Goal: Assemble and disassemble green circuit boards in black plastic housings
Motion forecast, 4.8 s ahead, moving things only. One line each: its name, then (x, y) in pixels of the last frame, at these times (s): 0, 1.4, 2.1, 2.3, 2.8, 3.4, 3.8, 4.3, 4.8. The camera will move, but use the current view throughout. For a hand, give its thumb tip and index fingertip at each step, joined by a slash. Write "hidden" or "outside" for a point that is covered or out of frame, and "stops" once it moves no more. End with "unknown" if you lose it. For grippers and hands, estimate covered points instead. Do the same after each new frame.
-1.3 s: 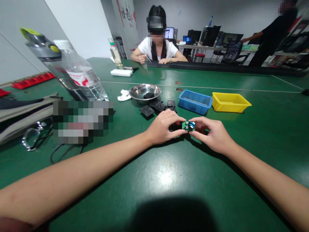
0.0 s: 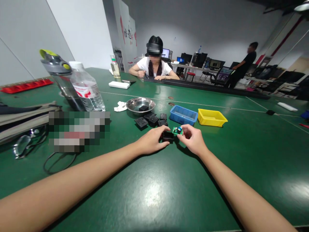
right hand: (178, 135)/(179, 131) (176, 139)/(175, 134) (178, 140)/(177, 137) (178, 140)/(176, 138) (180, 138)/(178, 136) (183, 139)/(182, 136) (182, 138)/(181, 133) (178, 140)/(176, 135) (179, 140)/(177, 133)

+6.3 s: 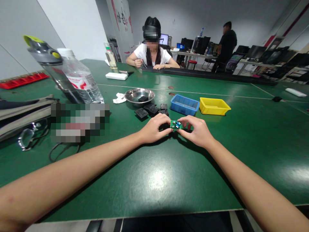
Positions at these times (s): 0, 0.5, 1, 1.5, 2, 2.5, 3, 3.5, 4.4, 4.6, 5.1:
left hand: (172, 129)/(172, 127) (169, 130)/(169, 122) (172, 132)/(174, 120) (173, 129)/(173, 124) (173, 129)/(172, 125) (173, 130)/(173, 125) (173, 131)/(172, 126) (173, 131)/(171, 128) (172, 131)/(172, 126) stops
right hand: (178, 129)/(176, 124) (180, 126)/(180, 121) (177, 130)/(176, 125) (176, 133)/(175, 128) stops

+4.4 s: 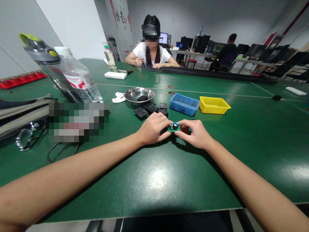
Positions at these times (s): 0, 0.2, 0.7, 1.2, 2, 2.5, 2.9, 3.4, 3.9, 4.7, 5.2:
small green circuit board: (174, 128) (174, 128) (175, 126) (175, 126) (175, 126) (178, 122) (181, 119) (182, 118) (182, 118) (180, 121) (180, 121)
left hand: (172, 130)/(172, 126) (172, 130)/(172, 126) (172, 129)/(173, 125) (171, 129)/(170, 126) (172, 128)/(171, 126) (173, 129)/(172, 122) (169, 131)/(168, 125) (168, 128)/(167, 121) stops
right hand: (174, 133)/(175, 131) (174, 133)/(175, 131) (175, 131)/(175, 128) (175, 131)/(176, 129) (175, 132)/(177, 132) (177, 128)/(179, 128) (180, 123)/(183, 126) (181, 121)/(185, 125) (181, 121)/(184, 124) (179, 124)/(182, 126) (179, 125)/(183, 127)

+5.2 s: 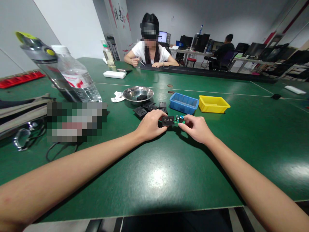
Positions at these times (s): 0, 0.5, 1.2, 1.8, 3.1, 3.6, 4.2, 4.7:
small green circuit board: (179, 120) (179, 121) (178, 121) (179, 120) (173, 125) (172, 126) (173, 127) (175, 125)
left hand: (165, 125)/(166, 120) (166, 125)/(166, 120) (167, 126)/(167, 121) (168, 127)/(167, 121) (170, 130)/(164, 126) (168, 129)/(162, 126) (170, 132)/(161, 129) (164, 126)/(164, 126)
right hand: (178, 124)/(183, 126) (177, 126)/(182, 128) (177, 126)/(177, 122) (178, 124)/(179, 124) (173, 130)/(172, 128) (171, 131)/(175, 131) (171, 131)/(177, 131) (174, 130)/(180, 131)

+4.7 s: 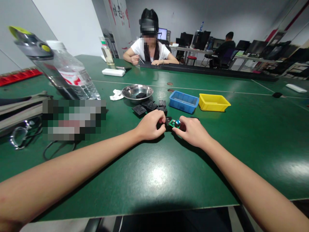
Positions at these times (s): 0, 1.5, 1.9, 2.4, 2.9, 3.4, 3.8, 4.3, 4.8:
small green circuit board: (175, 124) (175, 122) (177, 119) (178, 119) stops
left hand: (163, 125)/(163, 124) (172, 130)/(174, 118) (170, 128)/(170, 119) (171, 127)/(171, 119) (170, 127)/(169, 119) (168, 124)/(169, 114) (166, 126)/(171, 118) (166, 127)/(168, 119) (168, 127)/(168, 119)
right hand: (173, 129)/(180, 130) (177, 126)/(172, 120) (177, 125)/(175, 118) (177, 123)/(176, 115) (178, 122)/(177, 115) (179, 121)/(178, 115) stops

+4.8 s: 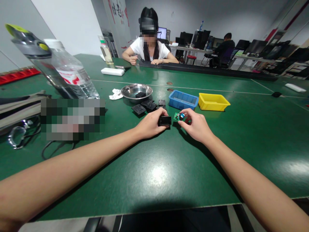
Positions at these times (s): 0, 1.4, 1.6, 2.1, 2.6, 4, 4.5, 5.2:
small green circuit board: (179, 117) (172, 126) (172, 128) (172, 126) (173, 127) hidden hidden hidden
black plastic housing: (165, 121) (165, 126) (165, 128) (165, 127) (165, 127) (162, 116) stops
left hand: (168, 126)/(167, 118) (171, 130)/(171, 123) (173, 134)/(171, 125) (173, 134)/(171, 124) (173, 135)/(172, 124) (166, 109)/(163, 114) (166, 107)/(161, 113) (159, 107)/(164, 110)
right hand: (179, 122)/(179, 116) (174, 123)/(178, 127) (174, 123)/(176, 127) (176, 124)/(178, 127) (176, 124)/(177, 127) (193, 115)/(193, 116) (192, 120)/(192, 117) (193, 122)/(190, 118)

